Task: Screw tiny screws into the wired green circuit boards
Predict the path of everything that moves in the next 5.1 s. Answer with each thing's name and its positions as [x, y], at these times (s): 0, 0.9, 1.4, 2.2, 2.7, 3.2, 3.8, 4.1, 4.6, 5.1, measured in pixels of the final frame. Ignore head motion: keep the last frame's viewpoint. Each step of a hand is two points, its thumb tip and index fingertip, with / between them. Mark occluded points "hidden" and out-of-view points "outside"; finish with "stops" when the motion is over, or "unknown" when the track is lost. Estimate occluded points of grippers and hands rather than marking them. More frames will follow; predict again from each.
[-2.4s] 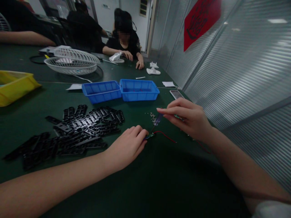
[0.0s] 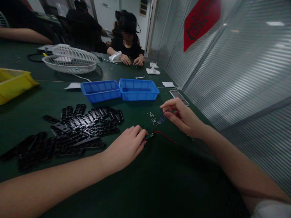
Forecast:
small screwdriver with translucent purple handle: [161, 121] [164, 123] [162, 120] [163, 121] [164, 120] [158, 120] [164, 121] [165, 125] [159, 123] [160, 121]
right hand: [167, 115]/[160, 109] [167, 115]/[173, 119] [166, 113]/[161, 106] [167, 113]/[171, 116] [169, 115]/[158, 110] [168, 116]/[161, 111] [166, 112]/[176, 116] [165, 115]/[172, 122] [163, 121]/[161, 113] [165, 115]/[166, 114]

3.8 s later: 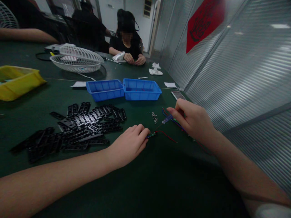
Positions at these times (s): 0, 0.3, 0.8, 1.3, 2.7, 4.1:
right hand: [169, 111]/[178, 116] [168, 114]/[174, 122] [166, 120]/[164, 113] [168, 114]/[168, 113] [170, 113]/[165, 111] [170, 119]/[164, 118]

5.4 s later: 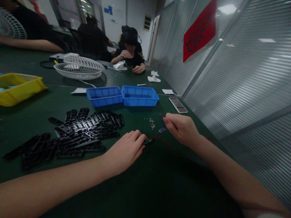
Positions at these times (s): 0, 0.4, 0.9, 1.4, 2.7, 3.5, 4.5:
small screwdriver with translucent purple handle: [162, 129] [162, 128] [157, 124] [161, 128] [160, 132] [163, 126] [163, 127]
right hand: [163, 122]/[168, 127] [165, 124]/[160, 120] [166, 122]/[158, 115] [164, 122]/[166, 126] [163, 131]/[161, 126] [165, 118]/[168, 120] [167, 121]/[167, 121]

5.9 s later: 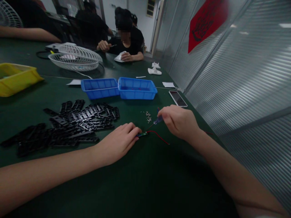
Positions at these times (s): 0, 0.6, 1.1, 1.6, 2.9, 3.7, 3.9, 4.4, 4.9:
small screwdriver with translucent purple handle: [158, 121] [154, 117] [157, 121] [155, 118] [147, 121] [143, 119] [145, 122] [152, 123] [155, 120]
left hand: [138, 138]/[141, 135] [138, 138]/[140, 135] [138, 138]/[141, 135] [138, 138]/[140, 135] [145, 131]/[144, 130] [141, 128]/[148, 128] [142, 129]/[148, 128] [139, 138]/[142, 134] [140, 138]/[141, 134]
right hand: [161, 114]/[160, 118] [163, 113]/[157, 109] [160, 114]/[163, 116] [162, 114]/[159, 110] [174, 92]/[179, 88] [154, 116]/[142, 101] [151, 119]/[139, 112] [152, 117]/[154, 118] [159, 115]/[152, 109]

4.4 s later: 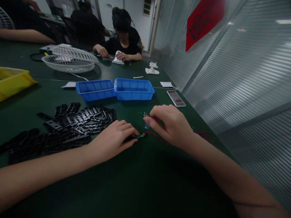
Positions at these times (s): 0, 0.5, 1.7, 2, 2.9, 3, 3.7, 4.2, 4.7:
small screwdriver with translucent purple handle: [147, 125] [151, 123] [152, 124] [149, 121] [152, 121] [153, 121] [151, 123] [150, 120] [150, 125]
right hand: [147, 120]/[150, 121] [155, 117]/[148, 111] [156, 116]/[146, 113] [155, 116]/[149, 111] [156, 115]/[160, 113] [154, 116]/[160, 113] [155, 118]/[145, 107] [160, 117]/[154, 115] [153, 121]/[158, 122]

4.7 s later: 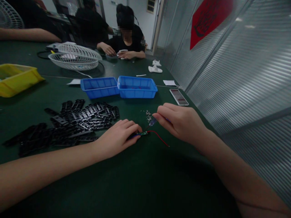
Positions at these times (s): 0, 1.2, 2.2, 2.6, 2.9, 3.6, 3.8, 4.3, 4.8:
right hand: [156, 118]/[161, 119] [162, 118]/[155, 112] [158, 117]/[154, 110] [162, 114]/[160, 110] [155, 116]/[161, 121] [155, 118]/[154, 116] [155, 117]/[161, 117] [159, 113]/[150, 112] [163, 117]/[154, 112]

